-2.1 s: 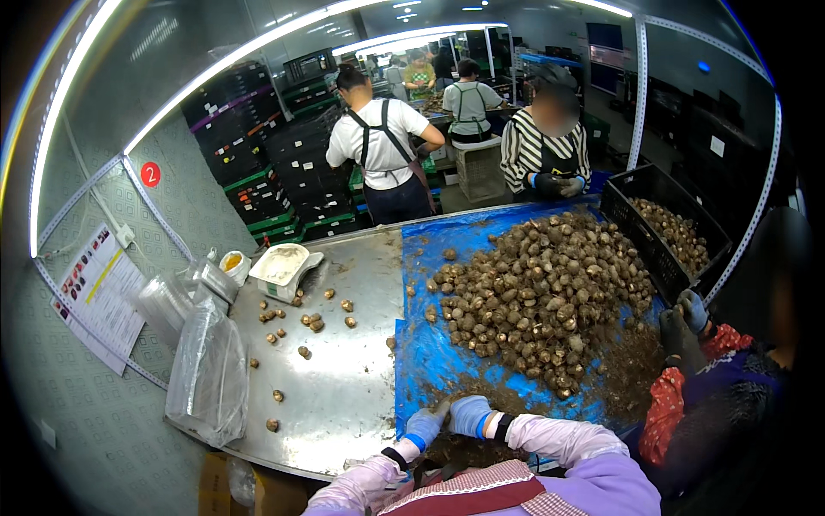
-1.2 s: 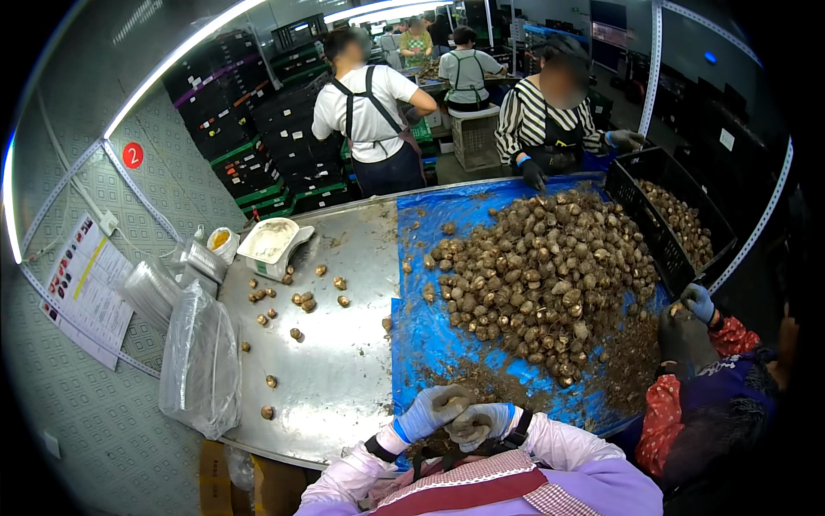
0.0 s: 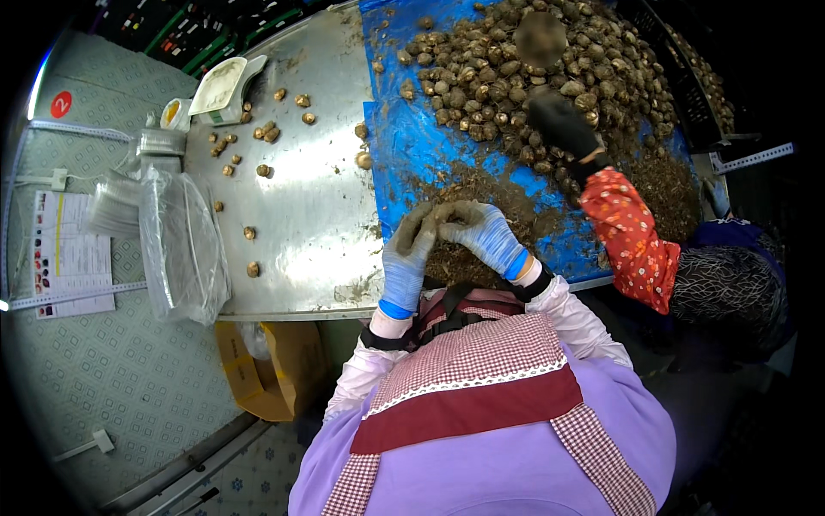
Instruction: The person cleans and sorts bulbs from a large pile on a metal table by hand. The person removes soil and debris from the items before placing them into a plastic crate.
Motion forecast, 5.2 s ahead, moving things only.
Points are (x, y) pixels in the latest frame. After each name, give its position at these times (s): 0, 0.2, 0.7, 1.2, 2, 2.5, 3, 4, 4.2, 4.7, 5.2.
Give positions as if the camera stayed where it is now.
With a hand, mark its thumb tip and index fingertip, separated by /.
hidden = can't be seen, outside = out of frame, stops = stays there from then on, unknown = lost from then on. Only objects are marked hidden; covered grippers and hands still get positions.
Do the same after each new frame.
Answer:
elongated brown taro bulb: (437, 214) (433, 237) (424, 231) (437, 219) (429, 229) (418, 228) (355, 212) (250, 189) stops
oval brown taro bulb: hidden hidden hidden hidden hidden hidden hidden hidden (487, 189) (460, 219) (466, 219)
left hand: (424, 223)/(424, 206) (418, 225)/(429, 212) (404, 223)/(432, 219) (433, 228)/(427, 208) (434, 240)/(405, 201) (412, 234)/(402, 211) (366, 215)/(358, 202) (416, 236)/(415, 222) (427, 232)/(423, 213) (470, 236)/(456, 208) (471, 238)/(452, 205)
right hand: (437, 230)/(436, 223) (441, 229)/(444, 222) (452, 211)/(451, 199) (444, 228)/(440, 215) (451, 220)/(445, 208) (460, 214)/(462, 209) (479, 156)/(483, 139) (497, 147)/(498, 144) (479, 166)/(472, 172) (470, 201)/(459, 200) (479, 191)/(460, 197)

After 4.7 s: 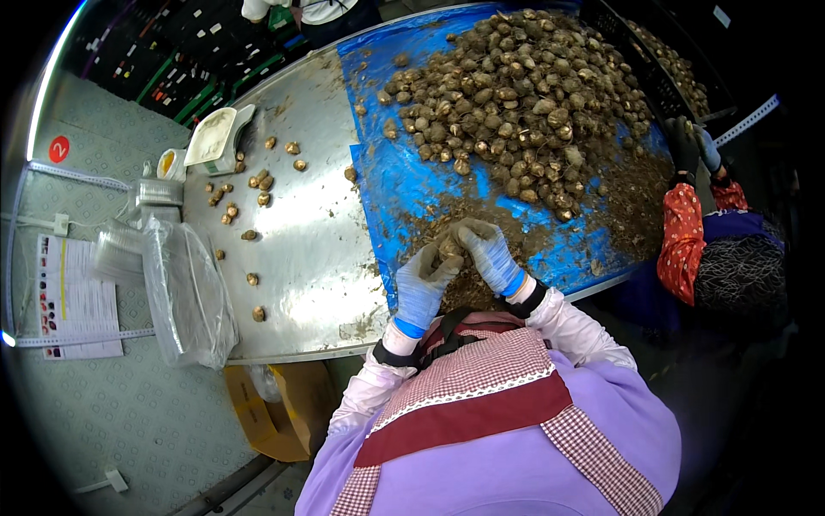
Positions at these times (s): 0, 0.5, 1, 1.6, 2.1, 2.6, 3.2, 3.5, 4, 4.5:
oval brown taro bulb: (450, 248) (456, 247) (433, 244) (429, 252) (434, 251) (426, 265) (453, 276) (441, 268) (457, 267) (453, 264)
left hand: (460, 262)/(446, 238) (462, 263)/(441, 235) (436, 253)/(424, 224) (406, 250)/(437, 237) (436, 258)/(425, 239) (420, 274)/(429, 260) (449, 286)/(447, 260) (430, 272)/(444, 250) (454, 271)/(459, 270) (456, 272)/(462, 270)
right hand: (457, 229)/(447, 230) (465, 219)/(449, 227) (448, 251)/(435, 226) (449, 239)/(442, 232) (447, 254)/(445, 243) (464, 268)/(461, 261) (472, 275)/(474, 268) (479, 266)/(476, 248) (469, 262)/(478, 258) (475, 265)/(482, 264)

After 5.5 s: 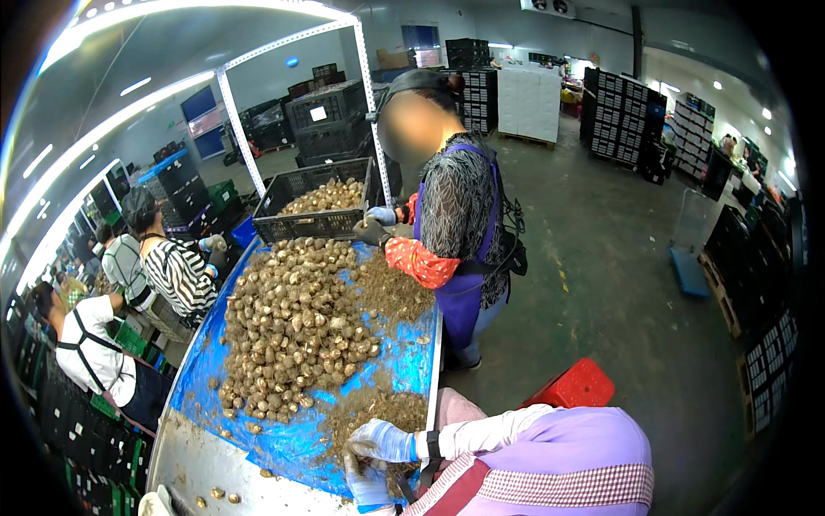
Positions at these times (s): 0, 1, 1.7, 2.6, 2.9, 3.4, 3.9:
left hand: (341, 455)/(356, 445) (349, 470)/(355, 458) (347, 465)/(347, 460) (346, 474)/(353, 465) (346, 472)/(349, 464) (347, 473)/(352, 466) (354, 476)/(359, 464)
right hand: (353, 450)/(351, 447) (354, 451)/(341, 447) (360, 454)/(358, 451) (363, 457)/(355, 454) (370, 459)/(363, 455) (371, 464)/(366, 458) (361, 462)/(349, 455)

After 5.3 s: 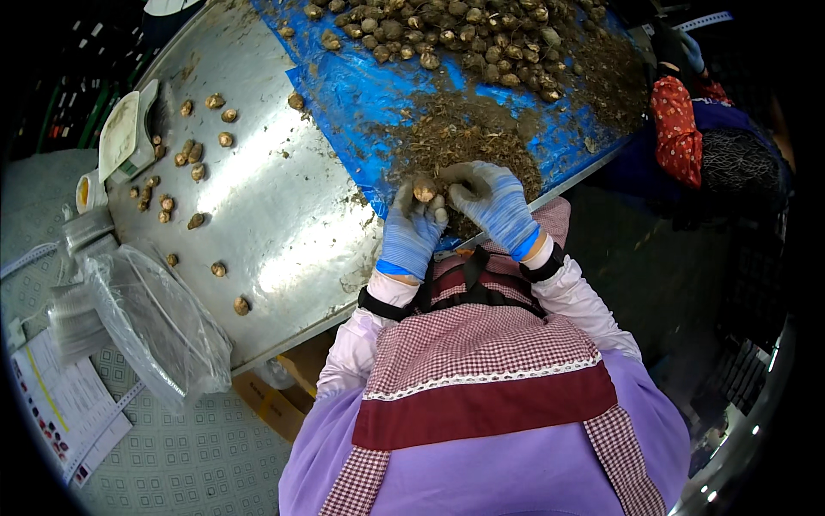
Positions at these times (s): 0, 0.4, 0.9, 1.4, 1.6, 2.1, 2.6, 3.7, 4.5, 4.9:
oval brown taro bulb: (424, 188) (429, 192) (435, 197) (427, 194) (432, 202) (416, 198) (428, 193) (423, 202) (442, 204) (445, 207)
left hand: (401, 185)/(421, 182) (409, 187)/(427, 184) (414, 191)/(427, 186) (405, 187)/(428, 181) (414, 188)/(430, 183) (396, 184)/(421, 170) (402, 185)/(423, 173) (402, 181)/(429, 197) (452, 226)/(441, 218) (434, 202)/(434, 210)
right hand: (450, 189)/(449, 178) (445, 191)/(445, 181) (450, 193)/(448, 185) (470, 159)/(464, 131) (442, 189)/(433, 171) (465, 164)/(464, 129) (416, 216)/(418, 172) (463, 148)/(447, 157) (444, 165)/(428, 188) (452, 167)/(420, 187)

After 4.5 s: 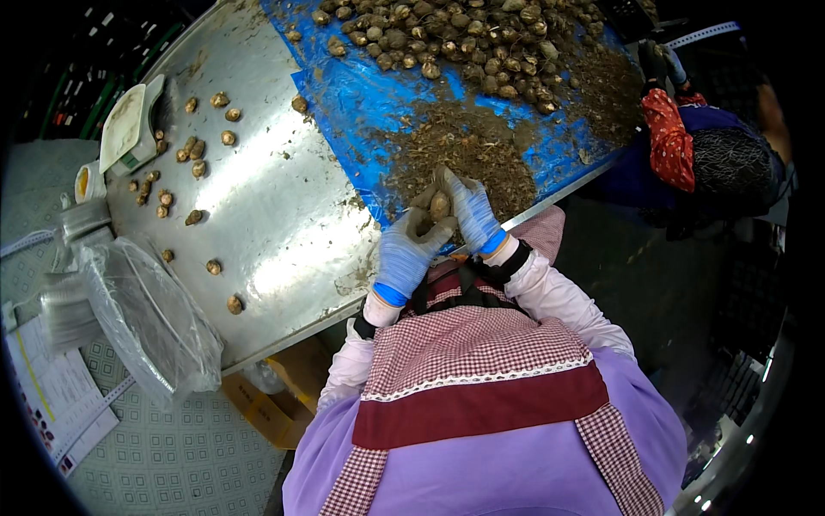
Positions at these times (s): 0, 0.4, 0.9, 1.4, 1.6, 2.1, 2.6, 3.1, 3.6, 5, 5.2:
oval brown taro bulb: (440, 205) (443, 208) (454, 200) (443, 207) (445, 200) (429, 196) (441, 199) (425, 197) (413, 195) (259, 170) (237, 143)
left hand: (449, 227)/(438, 219) (432, 202)/(432, 211) (447, 218)/(447, 207) (430, 188)/(434, 189) (444, 199)/(449, 201) (405, 187)/(435, 192) (443, 213)/(431, 182) (437, 216)/(421, 182) (424, 205)/(409, 180) (251, 168)/(254, 169) (300, 162)/(297, 157)
right hand: (443, 167)/(426, 190) (450, 169)/(419, 188) (462, 165)/(435, 172) (457, 169)/(424, 181) (454, 167)/(424, 185) (424, 189)/(408, 186) (453, 166)/(432, 169) (425, 194)/(422, 188) (436, 189)/(419, 191) (438, 86)/(448, 74) (426, 86)/(441, 74)

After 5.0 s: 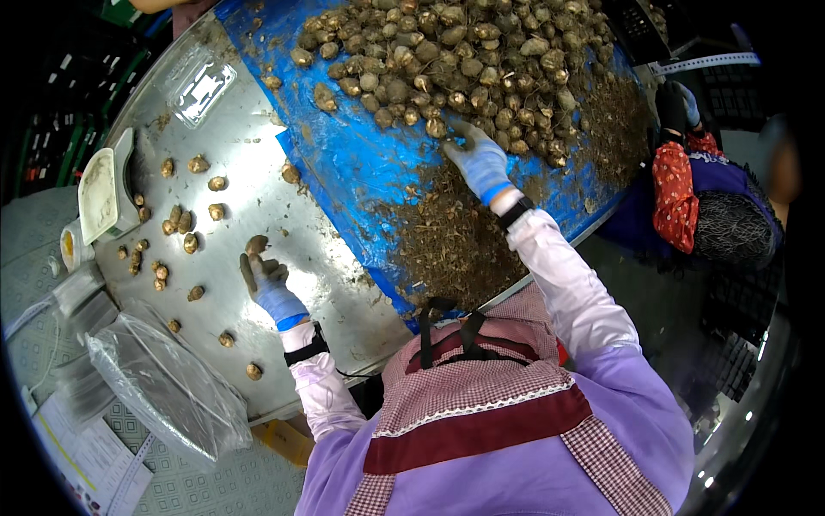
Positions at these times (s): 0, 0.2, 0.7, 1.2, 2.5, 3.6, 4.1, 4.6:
oval brown taro bulb: (256, 244) (228, 217) stops
round pale-tipped taro bulb: (436, 128) (435, 127) (428, 273) (460, 299) (457, 300) (459, 312) (464, 318) (458, 311)
left hand: (250, 256)/(252, 249) (303, 252)/(297, 238) (421, 261)/(419, 241) (435, 290)/(444, 277) (430, 292)/(440, 267) (457, 305)/(428, 257) (455, 315)/(443, 267) (457, 308)/(445, 270)
right hand: (443, 143)/(452, 125) (427, 139)/(442, 121) (434, 283)/(431, 241) (472, 295)/(466, 288) (477, 285)/(470, 266) (472, 304)/(459, 284) (476, 300)/(470, 288) (464, 296)/(463, 284)

